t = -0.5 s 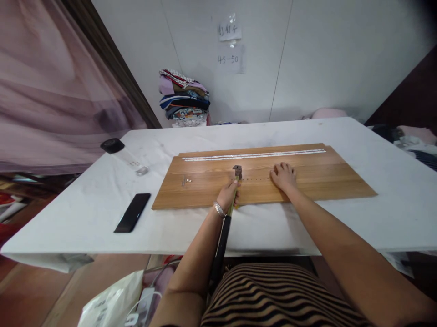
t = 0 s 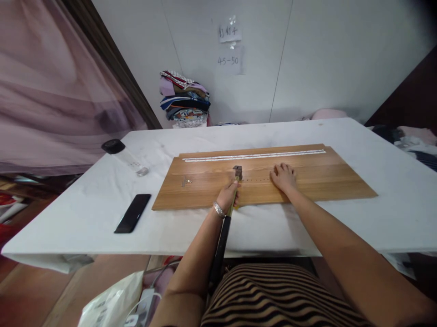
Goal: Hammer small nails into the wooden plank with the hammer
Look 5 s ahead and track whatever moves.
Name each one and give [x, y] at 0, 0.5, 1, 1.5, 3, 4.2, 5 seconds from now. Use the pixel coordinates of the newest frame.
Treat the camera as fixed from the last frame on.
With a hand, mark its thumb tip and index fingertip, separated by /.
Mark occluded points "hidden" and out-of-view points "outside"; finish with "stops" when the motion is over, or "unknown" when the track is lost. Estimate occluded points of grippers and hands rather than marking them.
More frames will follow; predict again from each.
claw hammer with yellow and black handle: [227, 219] [227, 219] [228, 220] [228, 220] [229, 218] [283, 203] [276, 209]
left hand: [237, 179]/[241, 186] [236, 180]/[240, 186] [238, 179]/[240, 186] [237, 179]/[241, 186] [237, 176]/[241, 183] [227, 177]/[229, 178] [222, 175]/[218, 172]
right hand: [272, 171]/[274, 169] [273, 171]/[274, 168] [273, 172]/[274, 169] [272, 171]/[274, 168] [272, 172]/[273, 170] [260, 168]/[260, 176] [246, 180]/[247, 189]

